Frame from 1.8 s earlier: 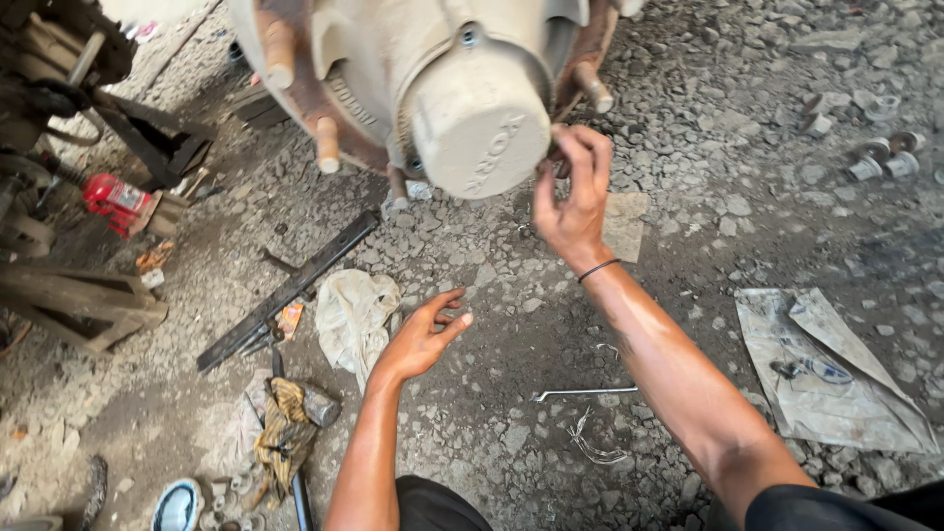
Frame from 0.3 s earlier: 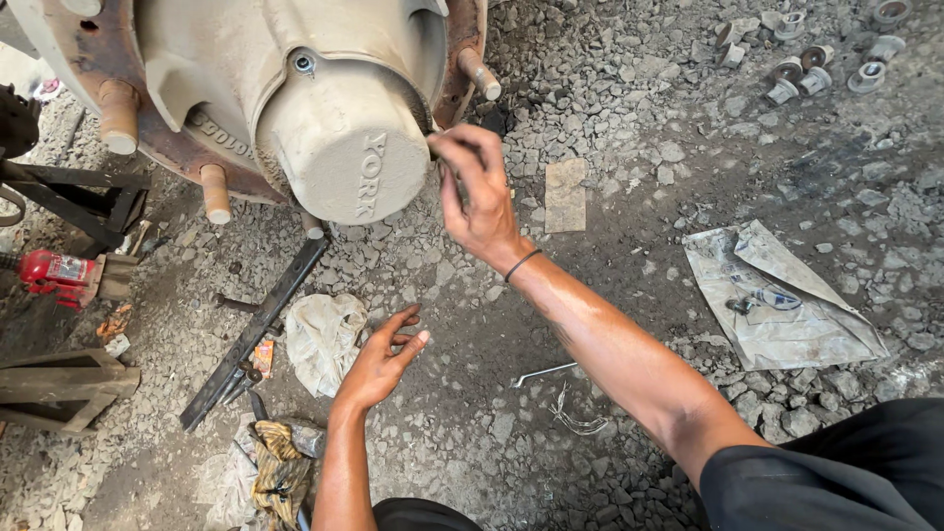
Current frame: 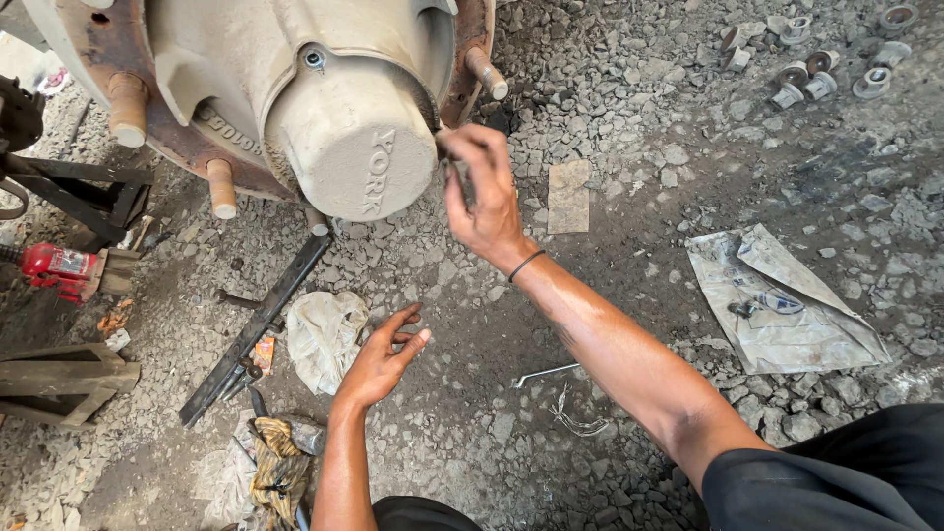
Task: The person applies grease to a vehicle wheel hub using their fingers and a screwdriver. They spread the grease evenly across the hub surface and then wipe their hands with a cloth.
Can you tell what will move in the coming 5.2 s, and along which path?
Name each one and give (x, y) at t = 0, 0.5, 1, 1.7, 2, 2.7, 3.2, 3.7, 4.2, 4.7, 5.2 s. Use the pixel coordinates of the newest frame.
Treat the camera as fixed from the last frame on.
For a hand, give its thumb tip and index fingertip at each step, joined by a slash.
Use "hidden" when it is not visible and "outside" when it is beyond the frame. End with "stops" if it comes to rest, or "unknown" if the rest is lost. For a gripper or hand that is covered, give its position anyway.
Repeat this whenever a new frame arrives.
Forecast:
grey York hub cap: (358, 142) (358, 142) (358, 142) (358, 142) (358, 142) (358, 142) (358, 142) (371, 135) (408, 250) (476, 313) (493, 302)
small dark bolt: (441, 137) (442, 136) (445, 135) (441, 133) (443, 139) (452, 148) (654, 225) (613, 203) (633, 193) (737, 240) (807, 295)
left hand: (430, 333)/(417, 305) (433, 334)/(420, 307) (433, 335)/(422, 307) (436, 336)/(423, 308) (436, 337)/(423, 309) (435, 336)/(423, 308) (345, 225)/(354, 220) (318, 133)/(354, 135) (366, 294)/(398, 221) (448, 346)/(481, 290) (456, 342)/(486, 288)
right hand: (449, 168)/(451, 135) (448, 165)/(450, 137) (449, 166)/(455, 130) (446, 166)/(449, 131) (448, 165)/(448, 136) (465, 161)/(466, 144) (637, 208)/(650, 208) (598, 185)/(609, 186) (616, 177)/(626, 174) (726, 235)/(736, 226) (792, 296)/(805, 286)

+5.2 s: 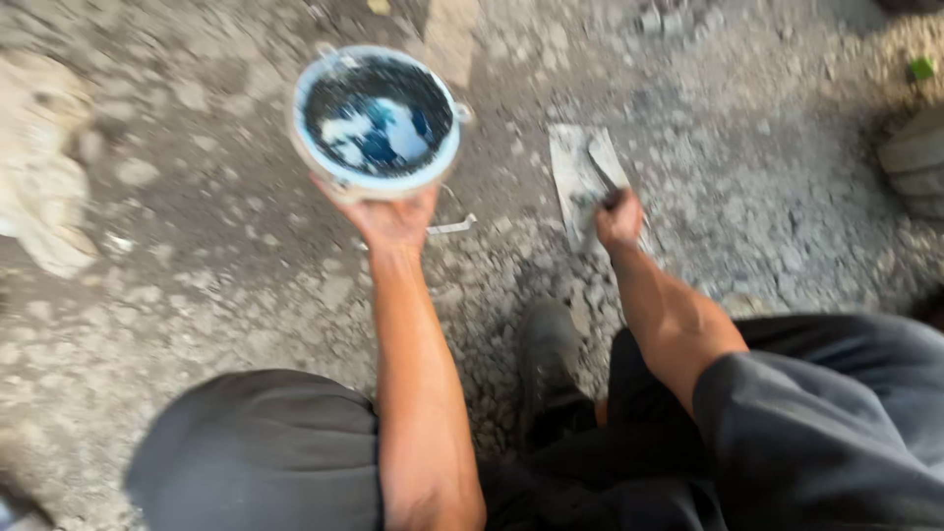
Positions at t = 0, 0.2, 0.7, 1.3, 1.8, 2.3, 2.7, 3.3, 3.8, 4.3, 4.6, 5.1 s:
grey York hub cap: (376, 124) (376, 117) (310, 110) (297, 97) (299, 94) (320, 81) (316, 76) (319, 76) (336, 75) (328, 80) (326, 79) (337, 73)
small dark bolt: (612, 199) (628, 147) hidden hidden hidden hidden hidden hidden hidden hidden hidden hidden
left hand: (307, 170)/(356, 108) (298, 148)/(340, 88) (231, 177)/(270, 86) (217, 159)/(258, 71) (221, 165)/(261, 72) (242, 151)/(282, 65) (239, 152)/(276, 63) (242, 154)/(280, 66) (255, 139)/(292, 63) (248, 155)/(292, 68) (245, 156)/(292, 63) (259, 149)/(302, 64)
right hand: (603, 198)/(612, 192) (615, 124)/(631, 118) outside outside outside outside outside outside (470, 22)/outside (426, 128)/(346, 51) (444, 104)/(367, 49) (447, 161)/(391, 54)

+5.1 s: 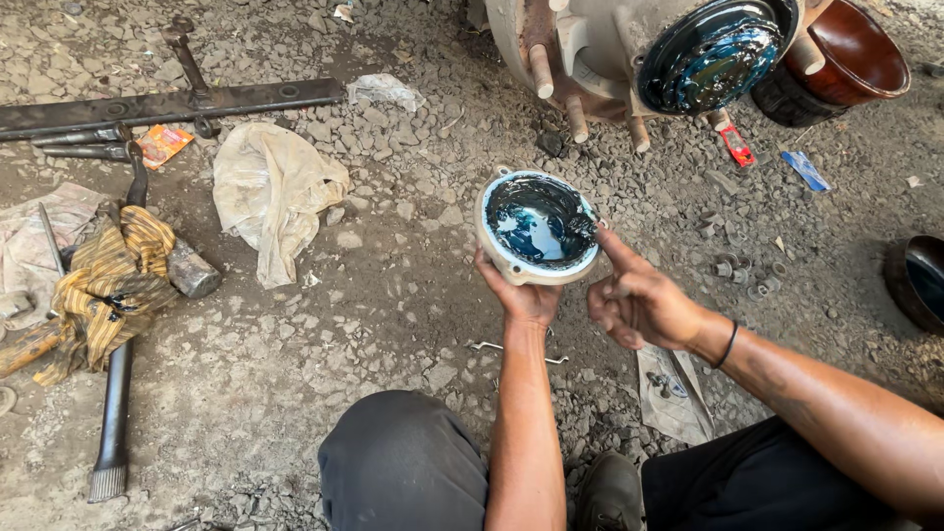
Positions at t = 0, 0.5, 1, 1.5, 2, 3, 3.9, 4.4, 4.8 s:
grey York hub cap: (538, 226) (528, 232) (538, 226) (525, 232) (499, 230) (491, 230) (501, 226) (505, 223) (532, 220)
left hand: (476, 250)/(518, 214) (500, 259)/(490, 215) (488, 256)/(508, 217) (473, 260)/(498, 222) (452, 259)/(471, 216) (445, 256)/(461, 218) (452, 250)/(469, 212) (454, 250)/(474, 214) (475, 244)/(503, 209)
right hand: (616, 294)/(590, 225) (593, 332)/(561, 262) (671, 255)/(647, 149) (593, 319)/(562, 239) (626, 257)/(610, 203) (691, 113)/(746, 29) (691, 151)/(689, 62) (684, 161)/(666, 104) (644, 251)/(618, 169)

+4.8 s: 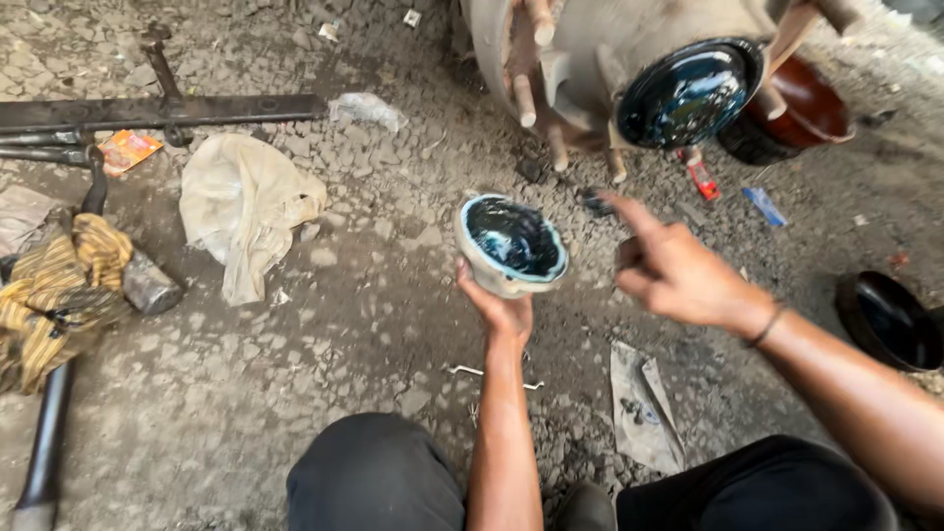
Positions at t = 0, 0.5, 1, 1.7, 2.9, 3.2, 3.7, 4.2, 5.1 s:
grey York hub cap: (512, 243) (522, 250) (512, 258) (479, 250) (450, 244) (444, 244) (445, 239) (513, 238) (490, 255)
left hand: (455, 266)/(483, 232) (462, 270)/(491, 236) (460, 264)/(485, 238) (429, 263)/(451, 231) (395, 269)/(423, 227) (388, 275)/(416, 231) (380, 269)/(412, 221) (444, 259)/(484, 219) (430, 269)/(468, 235)
right hand: (623, 279)/(598, 198) (600, 318)/(561, 266) (605, 323)/(566, 276) (625, 163)/(670, 96) (648, 117)/(680, 138) (679, 107)/(677, 103) (712, 129)/(728, 121) (576, 316)/(535, 239) (581, 321)/(551, 238)

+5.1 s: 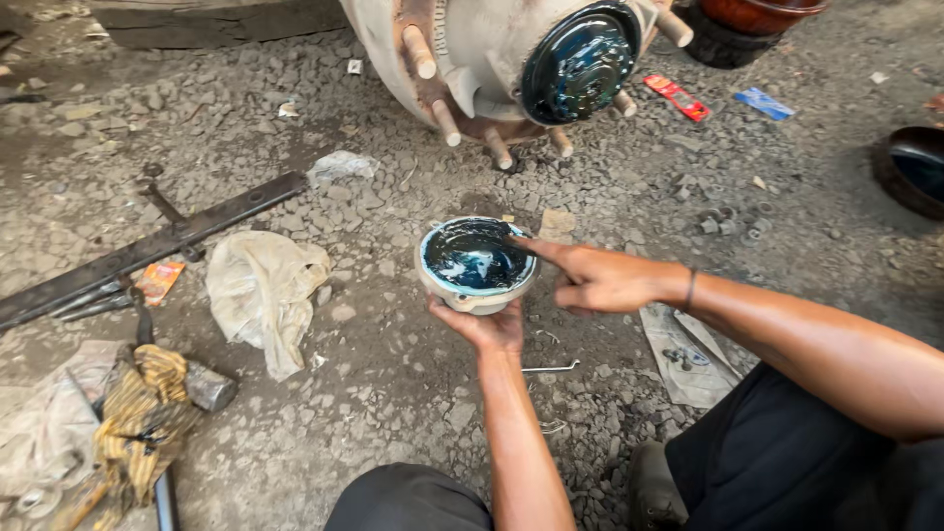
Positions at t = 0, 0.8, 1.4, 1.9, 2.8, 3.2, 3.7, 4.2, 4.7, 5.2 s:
grey York hub cap: (476, 264) (462, 273) (429, 278) (441, 279) (461, 273) (435, 276) (421, 277) (440, 262) stops
left hand: (425, 297)/(453, 252) (421, 306)/(433, 264) (394, 317)/(408, 268) (402, 309)/(412, 270) (415, 300)/(427, 262) (390, 312)/(400, 272) (377, 317)/(388, 272) (395, 308)/(408, 263) (402, 309)/(420, 261) (401, 312)/(417, 265)
right hand: (566, 300)/(516, 233) (559, 317)/(509, 264) (641, 115)/(621, 46) (629, 96)/(598, 42) (546, 176)/(596, 111) (508, 166)/(565, 128) (532, 110)/(533, 103) (518, 307)/(459, 239) (534, 271)/(482, 237) (542, 285)/(490, 261)

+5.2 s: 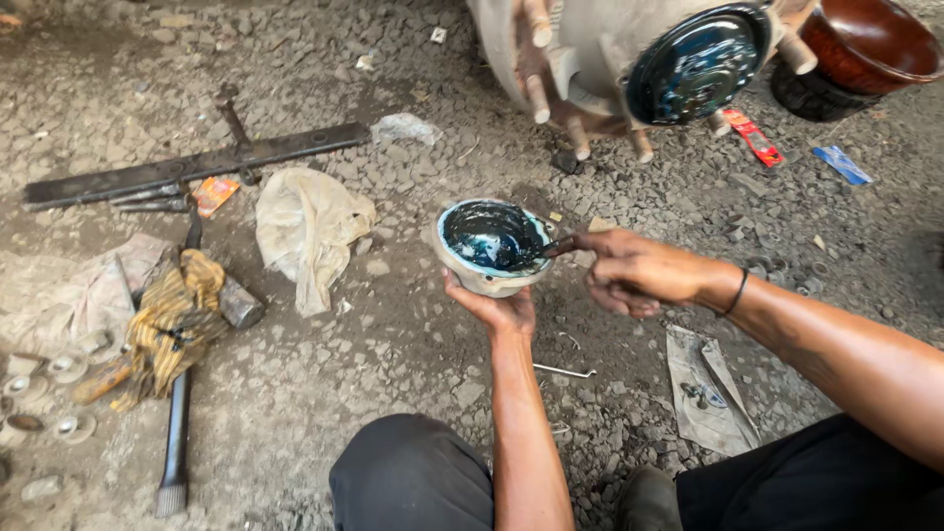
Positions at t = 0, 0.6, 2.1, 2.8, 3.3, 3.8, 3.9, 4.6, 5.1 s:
grey York hub cap: (493, 245) (506, 252) (497, 248) (493, 259) (508, 266) (510, 260) (510, 258) (517, 257) (519, 254)
left hand: (441, 277)/(465, 237) (455, 267)/(479, 236) (448, 263)/(472, 231) (444, 268)/(470, 239) (461, 271)/(484, 248) (460, 267)/(485, 242) (460, 266)/(486, 240) (467, 264)/(492, 238) (467, 264)/(493, 237)
right hand: (594, 281)/(545, 246) (635, 287)/(576, 250) (727, 164)/(665, 131) (683, 144)/(685, 74) (656, 157)/(677, 88) (653, 176)/(644, 107) (658, 191)/(641, 126) (677, 155)/(671, 105) (687, 156)/(685, 79)

